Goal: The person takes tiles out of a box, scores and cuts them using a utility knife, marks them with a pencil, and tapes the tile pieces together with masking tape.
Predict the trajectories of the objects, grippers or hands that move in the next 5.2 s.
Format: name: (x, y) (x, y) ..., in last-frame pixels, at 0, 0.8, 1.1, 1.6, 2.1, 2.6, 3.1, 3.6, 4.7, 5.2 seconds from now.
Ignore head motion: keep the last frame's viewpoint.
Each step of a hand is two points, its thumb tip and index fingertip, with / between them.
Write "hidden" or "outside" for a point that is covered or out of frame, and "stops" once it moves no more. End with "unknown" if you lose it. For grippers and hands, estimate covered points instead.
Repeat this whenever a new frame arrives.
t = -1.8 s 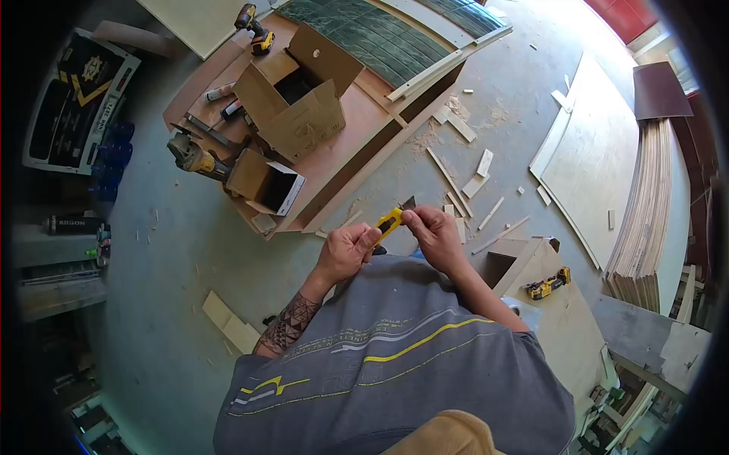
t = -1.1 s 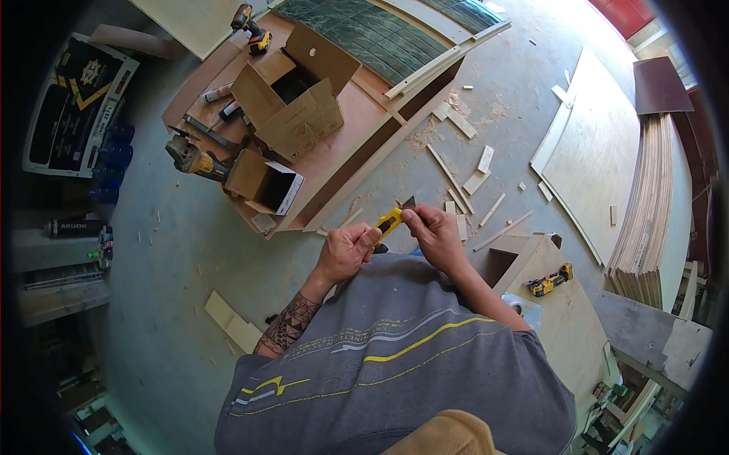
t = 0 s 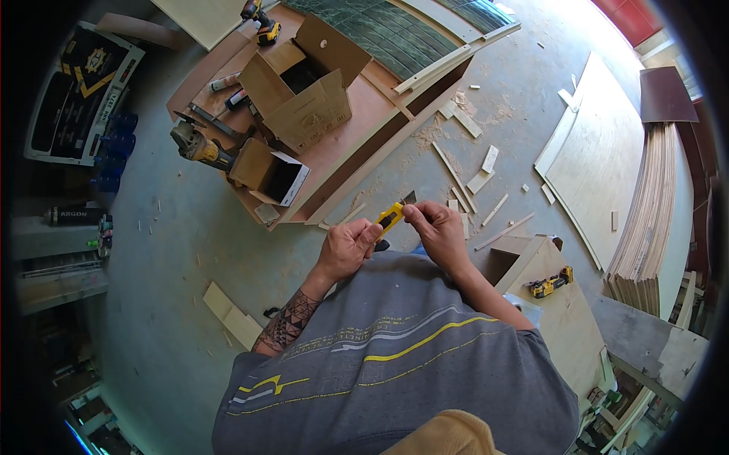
yellow utility knife: (391, 217) (389, 217) (387, 217) (384, 218) (378, 192) (373, 166) (361, 125) (353, 110) (295, 143) hidden
yellow pencil: hidden hidden hidden hidden hidden hidden (416, 112) (400, 136) (236, 305) hidden
right hand: (406, 208)/(410, 217) (407, 210)/(413, 218) (406, 210)/(410, 216) (402, 207)/(407, 215) (395, 202)/(400, 213) (393, 162)/(399, 176) (418, 115)/(412, 124) (395, 131)/(393, 134) (252, 256)/(258, 246) (181, 239)/(186, 235)

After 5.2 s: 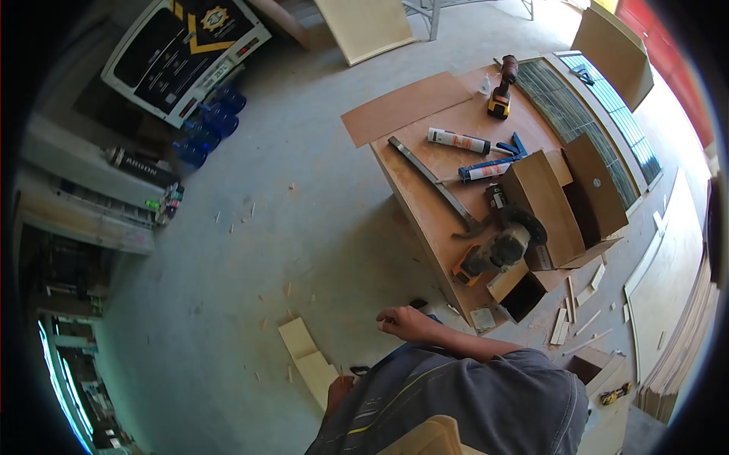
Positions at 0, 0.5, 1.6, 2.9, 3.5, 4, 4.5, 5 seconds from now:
yellow pencil: hidden hidden hidden hidden (296, 184) (314, 155) (353, 125) (341, 143)
large open cardboard box: (563, 205) (563, 205) (565, 212) (560, 196) (566, 236) (566, 228) (562, 217) (562, 217)
left hand: (350, 379)/(353, 378) (276, 318)/(279, 318) (264, 188)/(267, 189) (317, 166)/(319, 169) (303, 186)/(304, 191) (318, 157)/(320, 161) (363, 128)/(354, 125) (350, 141)/(346, 142)
right hand: (382, 328)/(383, 320) (433, 122)/(449, 120) (563, 189)/(567, 195) (545, 156)/(543, 160) (547, 188)/(552, 196) (551, 180)/(554, 190) (561, 167)/(561, 181) (563, 167)/(561, 182)

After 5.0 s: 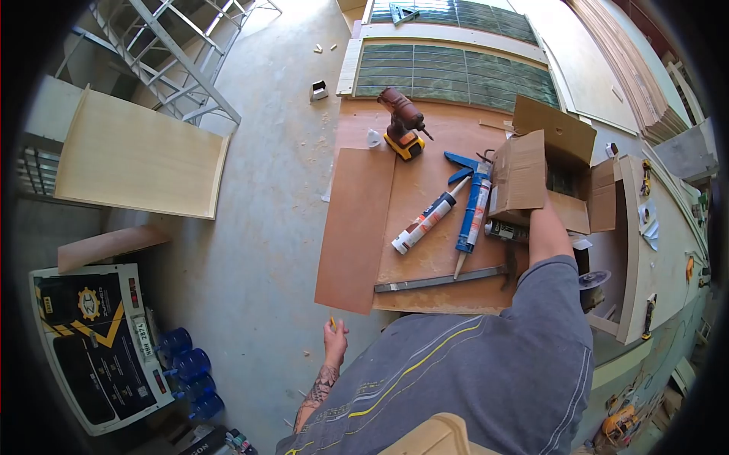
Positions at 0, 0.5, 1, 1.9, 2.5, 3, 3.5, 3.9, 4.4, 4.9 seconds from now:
yellow pencil: (331, 324) (309, 332) (370, 236) (417, 208) stops
green marble tile sheet: hidden (547, 161) (572, 155) (345, 286) (320, 285) (325, 265) (331, 273) (341, 268) (363, 265) (367, 259)
claw hammer with metal handle: (444, 280) (444, 280) (444, 280) (444, 280) (473, 291) (478, 307) (442, 371) (450, 338) (448, 294) (448, 294)
left hand: (341, 320)/(333, 320) (317, 331)/(319, 330) (367, 250)/(371, 240) (319, 312)/(315, 305) (307, 283)/(306, 281) (290, 257)/(294, 251) (292, 270)/(295, 262) (298, 262)/(303, 259) (325, 258)/(330, 252) (324, 252)/(317, 244)
right hand: (521, 147)/(525, 157) (553, 123)/(556, 144) (663, 153)/(626, 145) (400, 268)/(381, 262) (399, 320)/(417, 314) (445, 353)/(448, 360) (423, 417)/(426, 417) (440, 351)/(437, 355) (403, 322)/(400, 320) (440, 376)/(440, 374)

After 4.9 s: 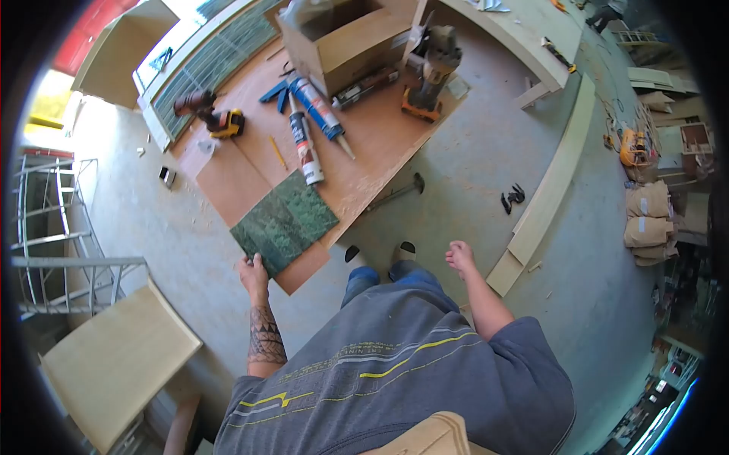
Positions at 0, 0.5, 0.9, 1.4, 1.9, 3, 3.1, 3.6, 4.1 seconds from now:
yellow utility knife: hidden hidden (377, 25) (373, 24) (369, 24) (491, 114) (459, 148) (336, 292) (268, 272)
left hand: (256, 254)/(248, 256) (264, 270)/(251, 282) (373, 251)/(346, 249) (385, 228)/(377, 231) (456, 239)/(448, 246) (461, 290)/(461, 294) (442, 294)/(436, 295) (350, 290)/(345, 281) (280, 272)/(263, 272)
right hand: (448, 243)/(447, 244) (488, 242)/(488, 245) (514, 156)/(511, 158) (444, 43)/(442, 45) (373, 34)/(371, 24) (489, 129)/(486, 131) (469, 159)/(466, 163) (381, 276)/(373, 273) (285, 246)/(254, 229)

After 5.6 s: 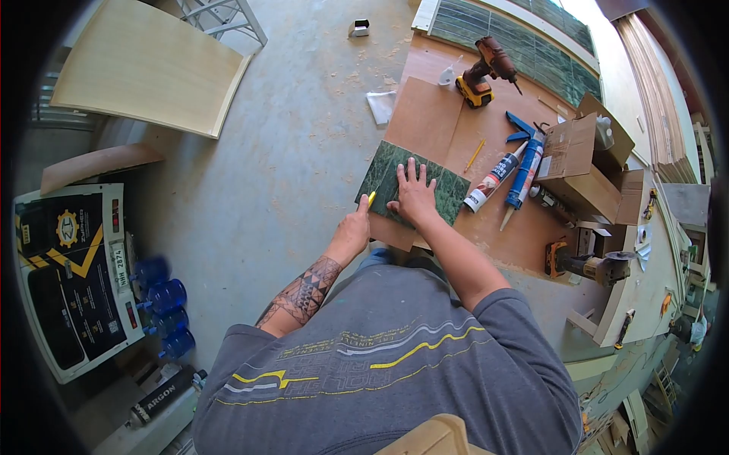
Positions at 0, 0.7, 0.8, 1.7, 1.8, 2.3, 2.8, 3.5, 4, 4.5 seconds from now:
yellow utility knife: (370, 201) (387, 191) (399, 175) (382, 219) (377, 230) (422, 176) (423, 176) (404, 221) (352, 173) (337, 165)
left hand: (366, 216)/(363, 197) (385, 208)/(379, 182) (397, 191)/(392, 167) (375, 240)/(374, 213) (370, 251)/(369, 225) (419, 194)/(413, 168) (421, 198)/(414, 171) (400, 240)/(397, 215) (364, 189)/(349, 185) (355, 179)/(343, 177)
right hand: (391, 207)/(402, 165) (414, 205)/(429, 167) (417, 210)/(431, 171) (411, 213)/(431, 171) (411, 212)/(431, 171) (418, 213)/(435, 172) (422, 216)/(434, 172) (422, 218)/(438, 174) (429, 194)/(447, 160) (410, 185)/(422, 150)

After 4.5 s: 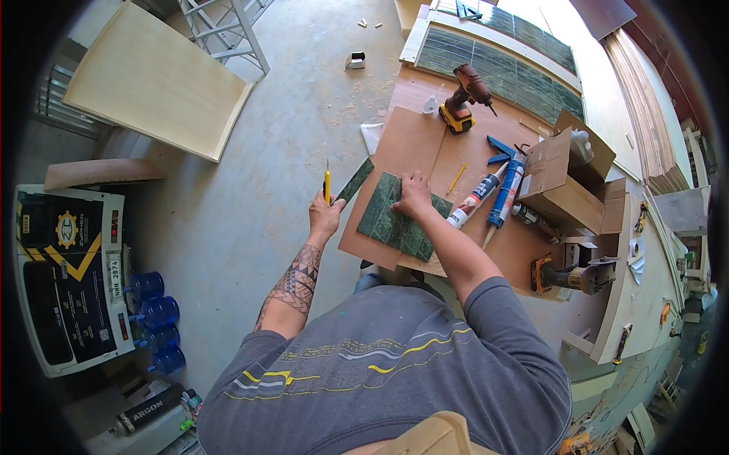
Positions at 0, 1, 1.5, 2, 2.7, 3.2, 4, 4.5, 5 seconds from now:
yellow utility knife: (327, 187) (374, 204) (370, 175) (363, 158) (323, 228) (380, 222) (361, 209) (363, 205) (373, 206)
green marble tile sheet: (404, 217) (412, 222) (421, 221) (421, 221) (421, 221) (421, 221) (394, 229) (376, 222) (381, 221)
green marble tile strip: (354, 182) (395, 152) stops
green marble tile strip: hidden (383, 195) (389, 176) (414, 160) stops
green marble tile strip: hidden hidden (385, 223) (385, 225) (433, 169) (454, 147) stops
left hand: (342, 201)/(332, 199) (379, 226)/(367, 208) (379, 196)/(370, 187) (376, 176)/(370, 172) (337, 236)/(332, 237) (384, 237)/(378, 232) (365, 228)/(363, 221) (365, 216)/(358, 203) (372, 218)/(368, 212)
right hand: (394, 207)/(405, 174) (387, 211)/(402, 185) (383, 226)/(398, 199) (378, 243)/(395, 191) (445, 156)/(447, 157) (424, 200)/(444, 187) (404, 238)/(406, 241) (390, 239)/(400, 206) (388, 243)/(401, 209)

